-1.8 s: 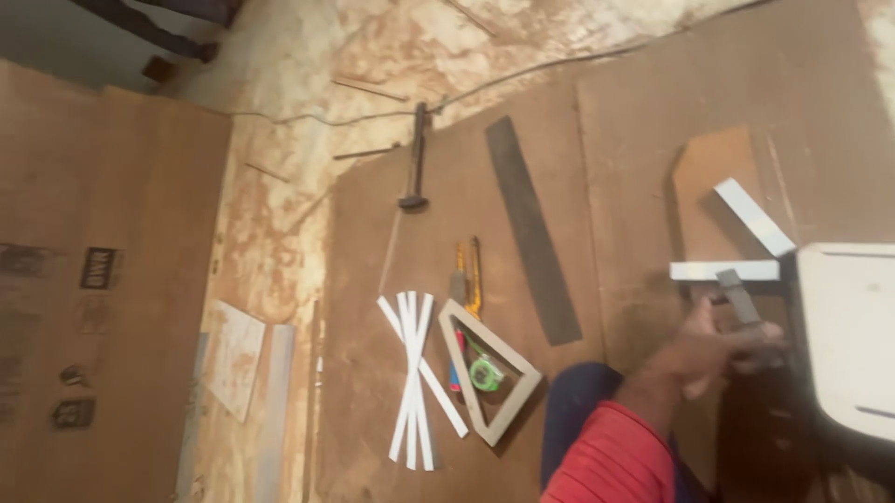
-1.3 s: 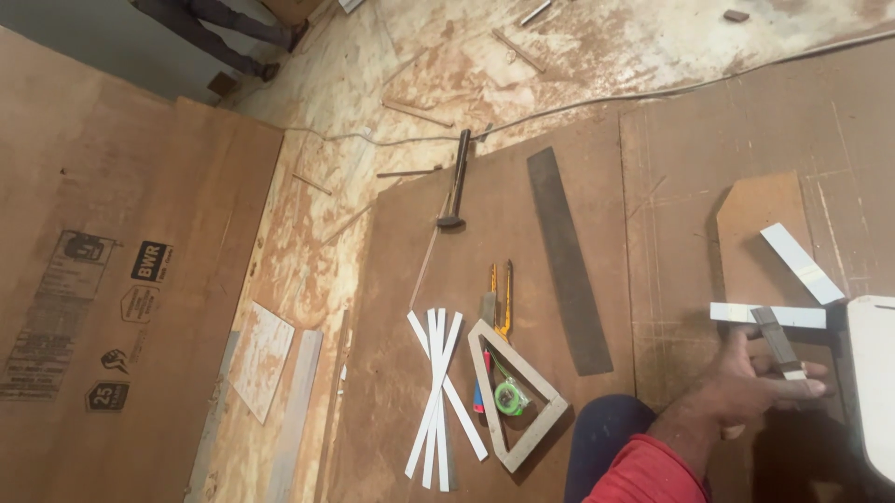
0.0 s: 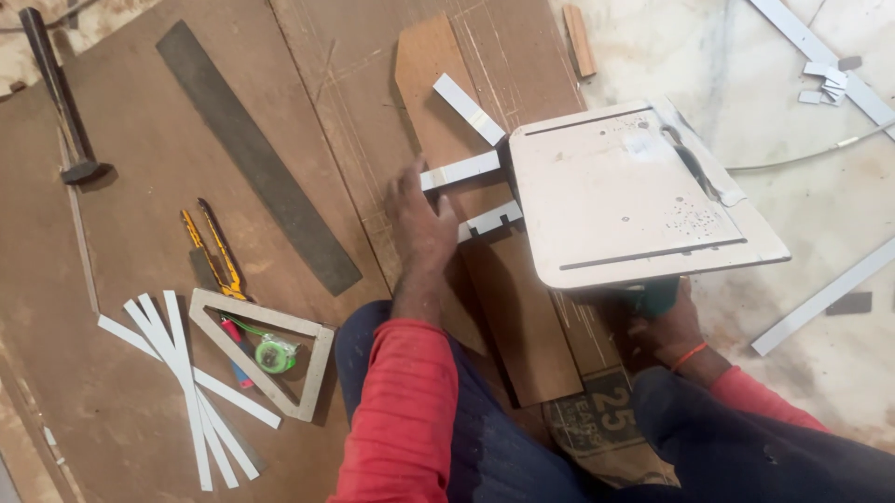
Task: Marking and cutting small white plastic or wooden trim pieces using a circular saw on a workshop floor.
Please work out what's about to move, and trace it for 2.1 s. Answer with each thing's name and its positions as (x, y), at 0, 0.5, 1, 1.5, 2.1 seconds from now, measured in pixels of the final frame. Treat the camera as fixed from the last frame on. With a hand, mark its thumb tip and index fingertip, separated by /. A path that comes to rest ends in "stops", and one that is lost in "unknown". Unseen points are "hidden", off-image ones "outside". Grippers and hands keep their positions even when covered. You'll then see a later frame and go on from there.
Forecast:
taped white and grey trim piece: (460, 170) (462, 180) (472, 206) stops
left hand: (446, 199)/(423, 160) (432, 195)/(429, 177) (443, 214)/(454, 203) (445, 218)/(449, 200) (446, 222)/(444, 201)

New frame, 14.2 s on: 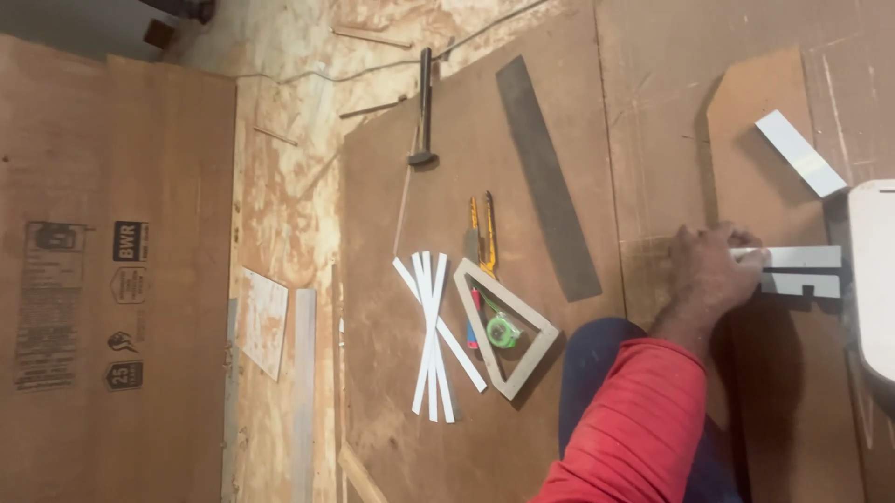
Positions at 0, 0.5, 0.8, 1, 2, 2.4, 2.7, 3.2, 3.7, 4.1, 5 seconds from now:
taped white and grey trim piece: (787, 257) (782, 259) (777, 251) (632, 144) (805, 268) (811, 270) (808, 268) (761, 276) (764, 281) (763, 281) (749, 282)
left hand: (766, 257)/(751, 243) (760, 258)/(742, 245) (753, 240)/(738, 227) (605, 141)/(599, 131) (797, 270)/(775, 248) (795, 272)/(775, 253) (774, 269)/(758, 254) (744, 270)/(724, 248) (726, 276)/(747, 265) (737, 288)/(745, 268) (703, 309)/(712, 269)

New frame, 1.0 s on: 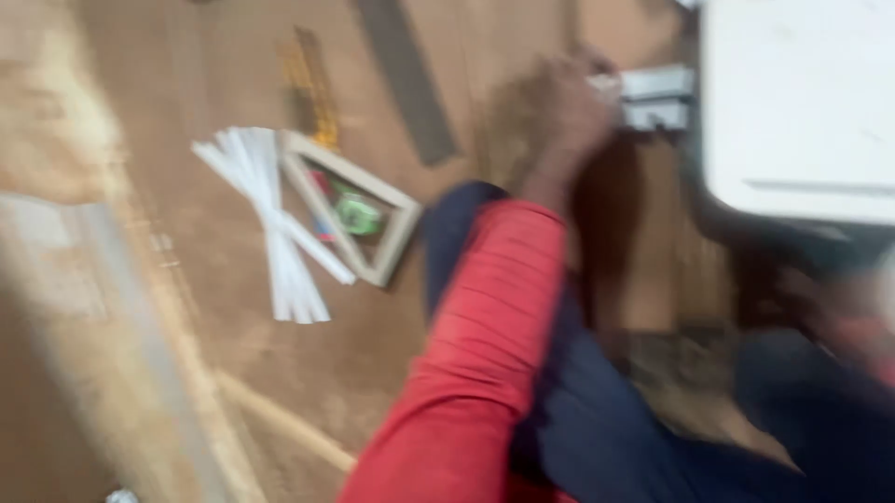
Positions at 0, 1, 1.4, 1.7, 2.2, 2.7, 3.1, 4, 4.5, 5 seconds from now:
taped white and grey trim piece: (643, 84) (816, 220) (822, 223) (819, 220) (771, 230) (774, 235) (773, 235) (756, 235) stops
left hand: (613, 81)/(606, 70) (808, 222)/(785, 199) (806, 225)/(785, 205) (784, 222)/(767, 206) (754, 223)/(733, 201) (734, 231)/(757, 218) (745, 242)/(753, 221) (706, 265)/(718, 223) (683, 247)/(672, 222) (702, 244)/(696, 217)

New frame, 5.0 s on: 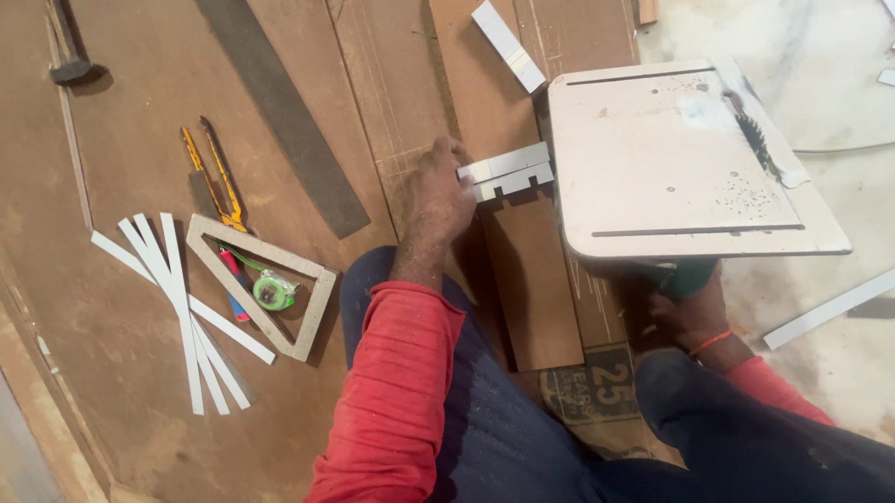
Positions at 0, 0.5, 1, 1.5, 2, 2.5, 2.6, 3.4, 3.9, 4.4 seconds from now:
taped white and grey trim piece: (503, 163) (502, 164) (486, 122) (725, 58) (709, 96) (728, 106) (729, 106) (706, 104) stops
left hand: (468, 178)/(457, 152) (479, 180)/(471, 162) (456, 149)/(458, 126) (663, 66)/(681, 36) (670, 102)/(682, 85) (682, 109)/(702, 88) (687, 109)/(710, 87) (667, 110)/(696, 88) (679, 109)/(693, 87) (682, 113)/(694, 93)
right hand: (654, 293)/(655, 268) (650, 292)/(651, 258) (633, 298)/(657, 263) (625, 303)/(635, 271) (614, 300)/(626, 270) (614, 290)/(632, 259) (613, 290)/(629, 260) (625, 294)/(633, 262) (624, 291)/(635, 257) (625, 286)/(632, 253)

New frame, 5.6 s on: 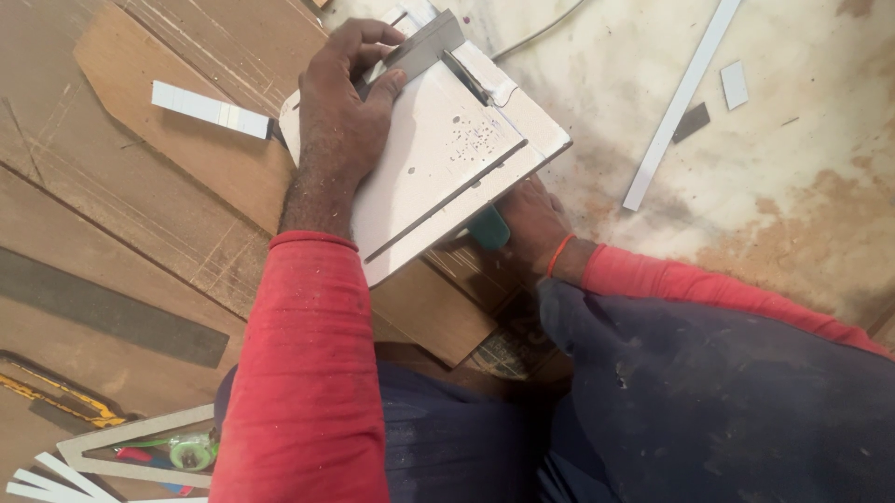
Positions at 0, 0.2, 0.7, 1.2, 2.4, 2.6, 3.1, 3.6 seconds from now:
left hand: (400, 72)/(399, 42) (400, 71)/(402, 55) (402, 74)/(406, 59) (408, 82)/(412, 66) (402, 71)/(406, 57) stops

